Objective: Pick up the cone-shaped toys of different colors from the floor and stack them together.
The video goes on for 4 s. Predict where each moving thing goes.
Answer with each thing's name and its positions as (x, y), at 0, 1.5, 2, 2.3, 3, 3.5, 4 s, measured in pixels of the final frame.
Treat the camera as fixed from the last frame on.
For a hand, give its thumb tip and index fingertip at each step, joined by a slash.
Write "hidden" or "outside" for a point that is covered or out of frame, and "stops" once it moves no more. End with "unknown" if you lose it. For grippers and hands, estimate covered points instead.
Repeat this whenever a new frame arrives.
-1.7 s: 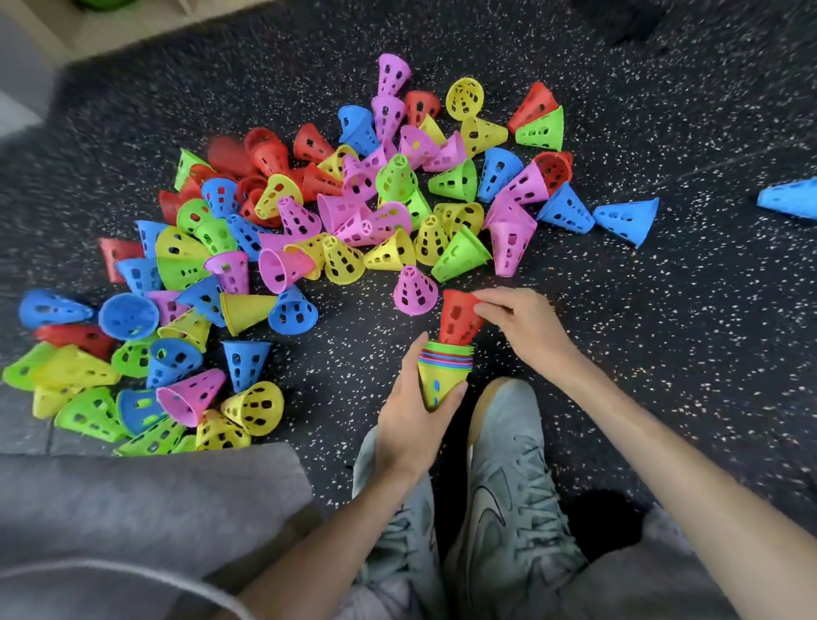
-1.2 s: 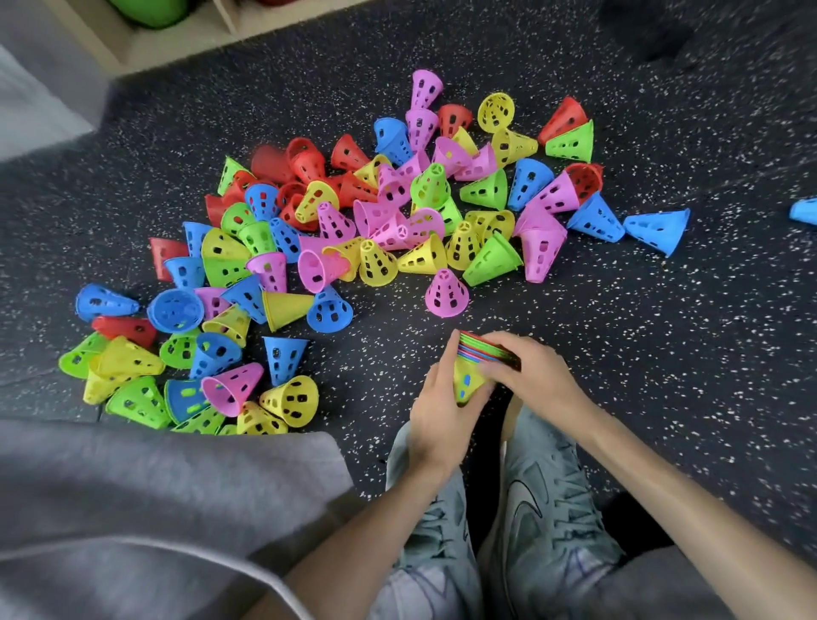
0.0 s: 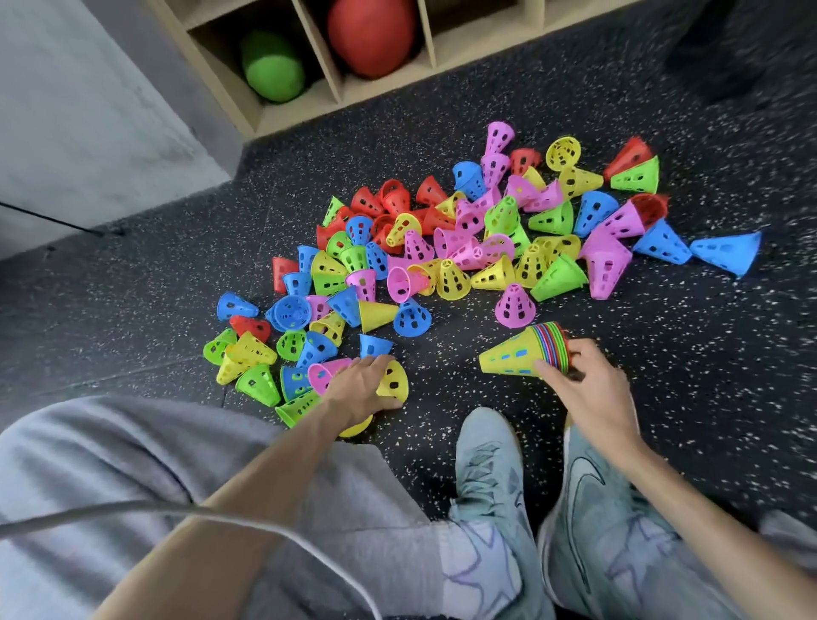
stack of colorful cones: (527, 352) (518, 371) (526, 378) (525, 376) (526, 378) (536, 381) (534, 388)
yellow perforated cone: (389, 382) (514, 383) (523, 390) (521, 387) (522, 390) (528, 397) (526, 405)
pink perforated cone: (605, 274) (605, 274) (605, 274) (601, 280) (540, 341) (546, 357) hidden
left hand: (400, 403)/(389, 354) (540, 390)/(510, 335) (547, 394)/(511, 347) (546, 389)/(507, 347) (550, 393)/(513, 345) (556, 411)/(518, 350) (397, 351)/(390, 325)
right hand: (538, 364)/(555, 352) (532, 371)/(523, 354) (604, 289)/(597, 263) (606, 279)/(606, 254) (559, 344)/(551, 344) (536, 392)/(543, 363) (540, 391)/(545, 365)

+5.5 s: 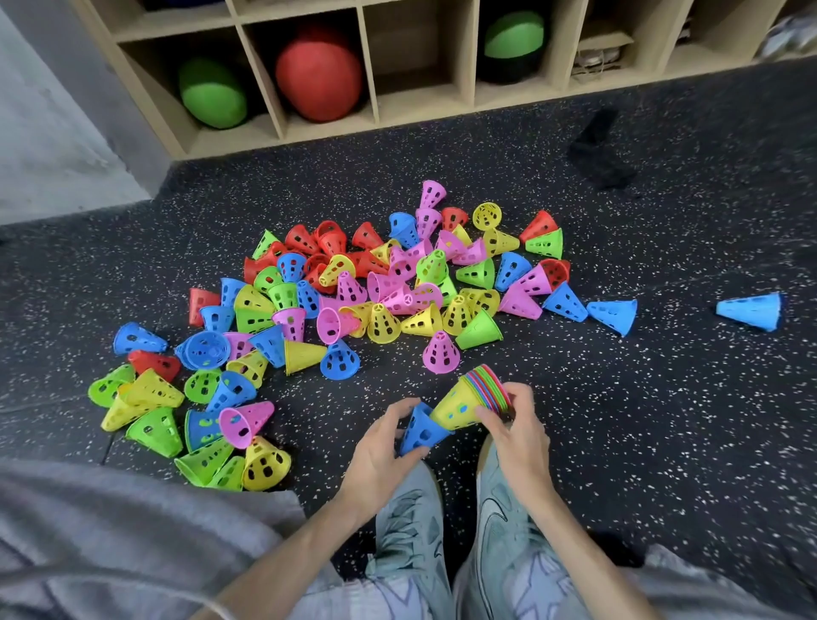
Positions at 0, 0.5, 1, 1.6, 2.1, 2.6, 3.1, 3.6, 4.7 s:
stack of colorful cones: (471, 396) (448, 416) (450, 427) (451, 423) (451, 422) (451, 422) (447, 422) (449, 423) (453, 433)
blue perforated cone: (421, 430) (433, 434) (440, 444) (445, 437) (446, 435) (447, 435) (442, 438) (440, 441) (442, 452)
blue perforated cone: (564, 303) (564, 303) (564, 303) (564, 303) (557, 300) (547, 320) (470, 378) (455, 399) hidden
left hand: (425, 449)/(421, 403) (438, 450)/(426, 397) (451, 460)/(427, 396) (475, 450)/(445, 392) (475, 448)/(442, 393) (476, 444)/(441, 392) (475, 443)/(435, 388) (472, 447)/(431, 385) (351, 387)/(326, 361)
right hand: (475, 408)/(496, 395) (455, 428)/(470, 407) (459, 435)/(462, 415) (485, 382)/(479, 380) (558, 316)/(550, 286) (552, 304)/(554, 306) (482, 369)/(483, 371) (448, 426)/(450, 404) (454, 441)/(468, 401)

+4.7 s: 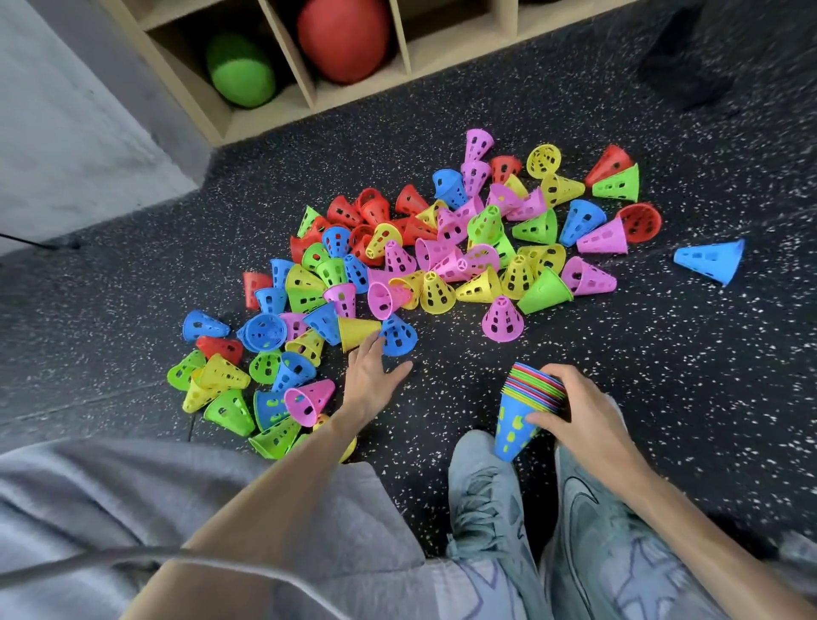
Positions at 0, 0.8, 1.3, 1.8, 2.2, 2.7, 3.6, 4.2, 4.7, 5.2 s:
stack of colorful cones: (526, 407) (553, 370) (515, 383) (527, 412) (536, 417) (529, 408) (532, 415) (531, 410) (526, 422) (525, 423)
blue perforated cone: (516, 428) (530, 380) hidden hidden hidden hidden hidden hidden hidden hidden
blue perforated cone: (397, 336) (442, 385) (492, 416) (525, 442) (535, 446) (530, 438) (529, 442) (526, 441) (526, 449) (526, 450)
green perforated cone: (545, 293) (545, 293) (545, 293) (545, 293) (545, 293) (540, 291) (542, 368) (533, 380) hidden hidden
yellow perforated cone: (342, 444) (342, 444) (342, 444) (342, 444) (342, 444) (342, 444) (342, 444) (342, 444) (342, 444) (320, 455)
left hand: (409, 362)/(381, 336) (467, 404)/(425, 350) (516, 432)/(470, 365) (549, 433)/(506, 366) (556, 437)/(518, 378) (550, 427)/(506, 372) (553, 435)/(512, 373) (550, 437)/(502, 380) (432, 406)/(425, 379) (334, 437)/(330, 423)
right hand: (528, 416)/(541, 372) (556, 381)/(587, 351) (513, 406)/(526, 367) (537, 394)/(527, 384) (570, 349)/(554, 349) (552, 304)/(541, 291) (569, 372)/(546, 356) (535, 421)/(526, 379) (526, 436)/(528, 391) (525, 444)/(530, 390)

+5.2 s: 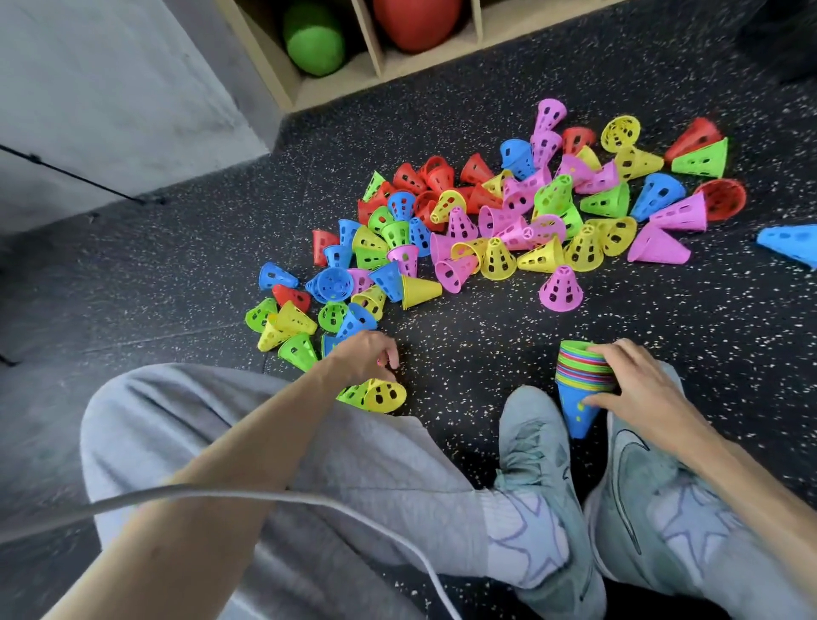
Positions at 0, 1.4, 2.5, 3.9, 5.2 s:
stack of colorful cones: (582, 382) (594, 307) (746, 318) (763, 323) (775, 294)
blue perforated cone: (580, 408) (570, 323) hidden hidden hidden
yellow perforated cone: (382, 395) (523, 346) (739, 348) (748, 347) (766, 316)
blue perforated cone: (790, 243) (790, 243) (790, 243) (760, 285) hidden
left hand: (395, 381)/(392, 368) (523, 343)/(514, 352) (784, 347)/(733, 265) (790, 359)/(749, 271) (789, 326)/(767, 252)
right hand: (581, 401)/(590, 352) (585, 327)/(615, 298) (768, 261)/(757, 290) (805, 285)/(780, 277) outside

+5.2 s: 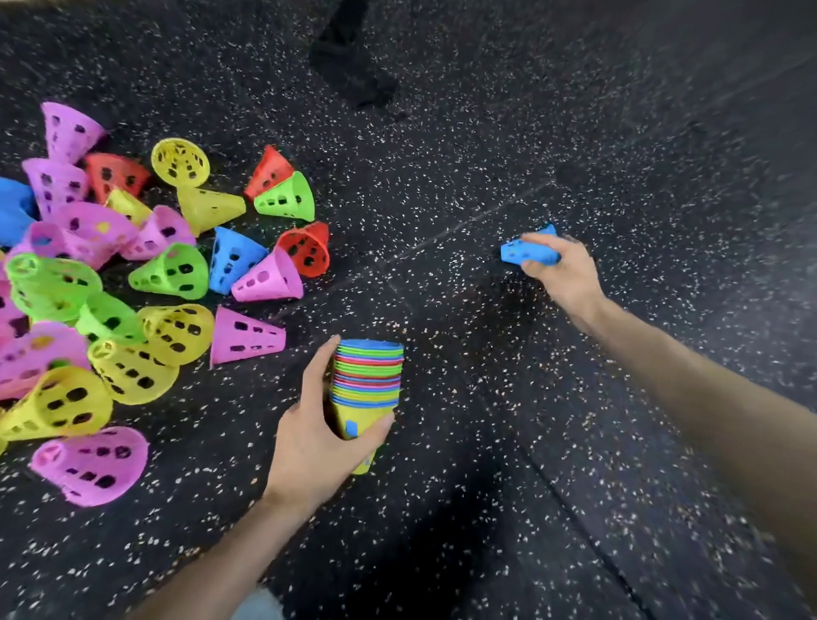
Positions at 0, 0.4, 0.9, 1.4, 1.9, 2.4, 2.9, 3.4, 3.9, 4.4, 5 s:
stack of colorful cones: (365, 391) (368, 390) (335, 464) (259, 619) (296, 511) (348, 443) (375, 437) (387, 459) (340, 492) (308, 486) (328, 479)
yellow perforated cone: (363, 427) (363, 421) (312, 517) outside (243, 548) (298, 454) (330, 442) (335, 467) (307, 514) hidden hidden
light blue perforated cone: (530, 248) (467, 278) (373, 386) outside hidden hidden hidden hidden hidden hidden hidden
pink perforated cone: (245, 336) (245, 336) (245, 336) (245, 336) (245, 336) (245, 336) (261, 382) (261, 511) (277, 508) (266, 489) (279, 485)
left hand: (391, 421)/(340, 342) (396, 416)/(344, 336) (365, 520)/(305, 367) outside/(208, 503) (300, 610)/(229, 406) (256, 383)/(247, 346) (226, 380)/(235, 366) (270, 491)/(282, 493) (300, 558)/(279, 455) (300, 551)/(276, 457) (193, 366)/(175, 327)
right hand: (526, 265)/(523, 240) (492, 281)/(501, 251) (410, 387)/(393, 366) outside/(290, 527) (272, 582)/(345, 452) (338, 464)/(398, 417) (365, 456)/(421, 421) (371, 479)/(439, 441) (307, 539)/(369, 453) (277, 540)/(346, 447) (308, 506)/(373, 448)

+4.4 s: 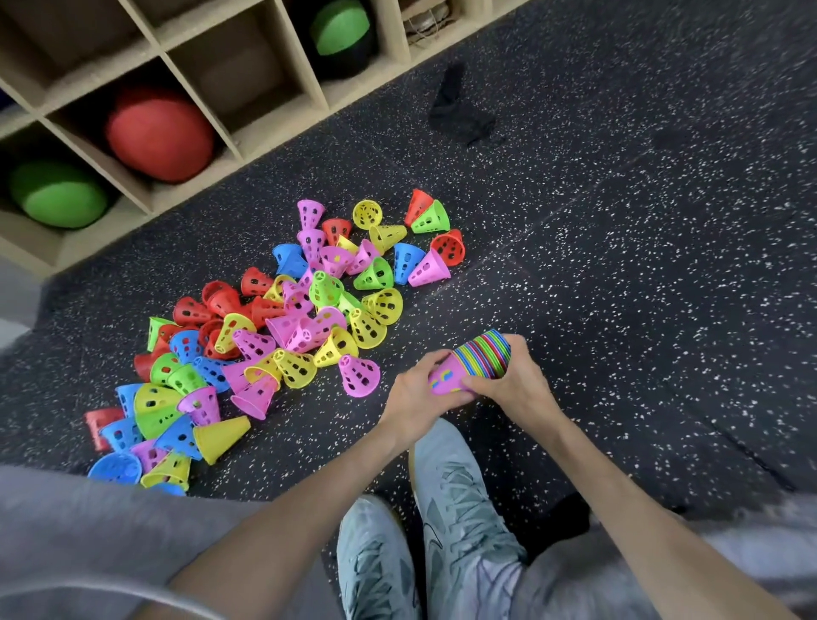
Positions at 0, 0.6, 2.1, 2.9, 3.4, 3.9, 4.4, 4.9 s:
stack of colorful cones: (472, 362) (483, 359) (484, 360) (477, 360) (477, 368) (488, 361) (457, 372) (483, 356)
yellow perforated cone: (383, 306) (388, 305) (453, 369) (446, 369) (448, 377) (464, 368) hidden hidden
pink perforated cone: (359, 375) (359, 375) (359, 375) (359, 375) (369, 393) (412, 373) (431, 381) (455, 363)
left hand: (473, 395)/(452, 352) (401, 311)/(388, 295) (469, 397)/(449, 333) (352, 372)/(337, 350) (367, 396)/(369, 368) (401, 378)/(395, 364) (425, 386)/(418, 370) (390, 346)/(391, 340)
right hand: (460, 383)/(491, 342) (473, 372)/(508, 343) (467, 376)/(506, 342) (467, 368)/(510, 342) (468, 375)/(513, 348) (474, 368)/(518, 343) (453, 383)/(485, 351) (472, 362)/(520, 337)

